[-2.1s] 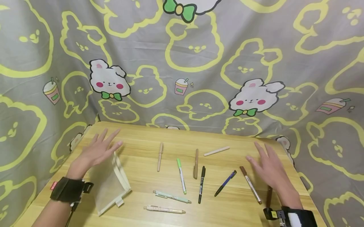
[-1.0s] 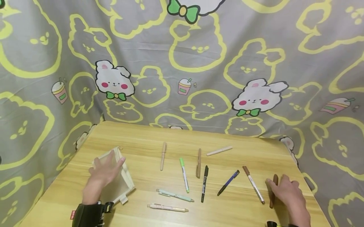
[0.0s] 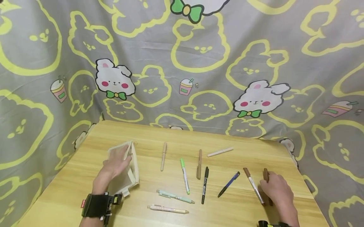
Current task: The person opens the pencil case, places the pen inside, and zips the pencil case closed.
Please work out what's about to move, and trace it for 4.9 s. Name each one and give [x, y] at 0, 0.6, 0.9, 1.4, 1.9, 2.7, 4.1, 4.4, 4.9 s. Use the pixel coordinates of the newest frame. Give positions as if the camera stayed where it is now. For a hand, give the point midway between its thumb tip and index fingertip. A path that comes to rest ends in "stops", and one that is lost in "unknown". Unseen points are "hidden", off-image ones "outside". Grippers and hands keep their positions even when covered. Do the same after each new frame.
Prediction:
translucent mesh pencil case: [123, 169] [133, 164] [136, 164] [140, 164] stops
dark brown pen: [268, 186] [253, 176] [240, 171] [218, 167] [200, 166] [181, 164] [152, 161] hidden hidden
left hand: [132, 150] [141, 143] [143, 144] [146, 146] stops
right hand: [271, 178] [254, 167] [243, 163] [219, 161] [202, 163] [183, 160] [155, 157] [153, 156] [163, 153]

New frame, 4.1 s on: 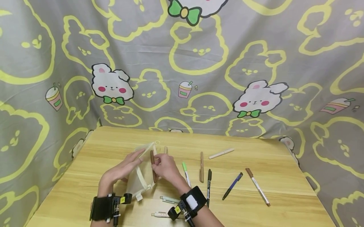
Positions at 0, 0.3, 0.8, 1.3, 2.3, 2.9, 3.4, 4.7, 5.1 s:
white marker with brown cap: [258, 187] [258, 187] [258, 187] [258, 187] [258, 187] [258, 187] [258, 185] [244, 169] [229, 169]
right hand: [156, 161] [154, 161] [165, 158] [192, 155] [242, 161] [255, 171] [259, 181] [244, 160] [228, 161]

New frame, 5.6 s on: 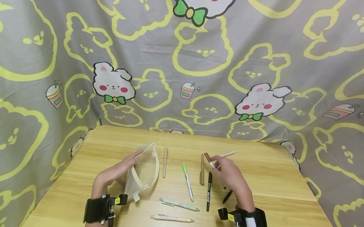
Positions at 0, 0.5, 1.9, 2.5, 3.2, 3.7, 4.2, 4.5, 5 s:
white marker with brown cap: [217, 171] [202, 170] [164, 165] [137, 169] stops
cream click pen: [173, 218] [173, 218] [173, 218] [173, 218] [173, 218] [173, 218] [173, 218] [173, 218] [166, 214]
right hand: [215, 165] [200, 165] [165, 163] [150, 161] [168, 174] [168, 203] [169, 217] [172, 218] [168, 222]

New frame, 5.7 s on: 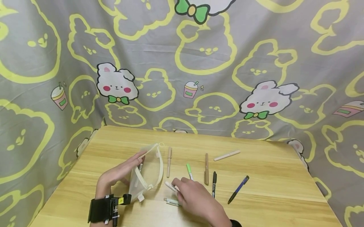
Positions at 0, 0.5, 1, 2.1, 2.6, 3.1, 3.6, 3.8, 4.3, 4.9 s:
cream click pen: [178, 192] [177, 178] [165, 167] [143, 168] stops
right hand: [178, 192] [178, 175] [168, 166] [159, 162] [182, 164] [201, 164] [224, 171] [232, 177] [245, 190] [246, 190]

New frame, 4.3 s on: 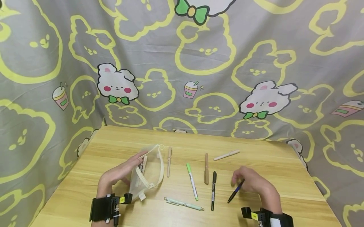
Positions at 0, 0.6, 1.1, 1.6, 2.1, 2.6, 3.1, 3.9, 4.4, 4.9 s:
blue and black pen: [238, 189] [237, 190] [241, 184] [236, 177] [225, 170] [217, 171] [207, 170] [174, 170] [159, 166] [147, 168]
right hand: [244, 189] [245, 189] [248, 188] [241, 179] [229, 173] [220, 171] [209, 169] [176, 169] [161, 164] [154, 162]

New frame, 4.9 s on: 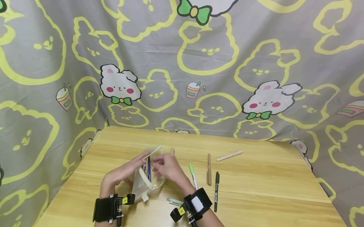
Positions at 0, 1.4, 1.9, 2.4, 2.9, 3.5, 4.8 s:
pale pinkish-white pen: [229, 156] [229, 156] [229, 156] [230, 158] [233, 155] [228, 151] [201, 159]
right hand: [156, 163] [213, 155] [229, 157] [233, 159] [235, 157] [230, 151] [202, 158]

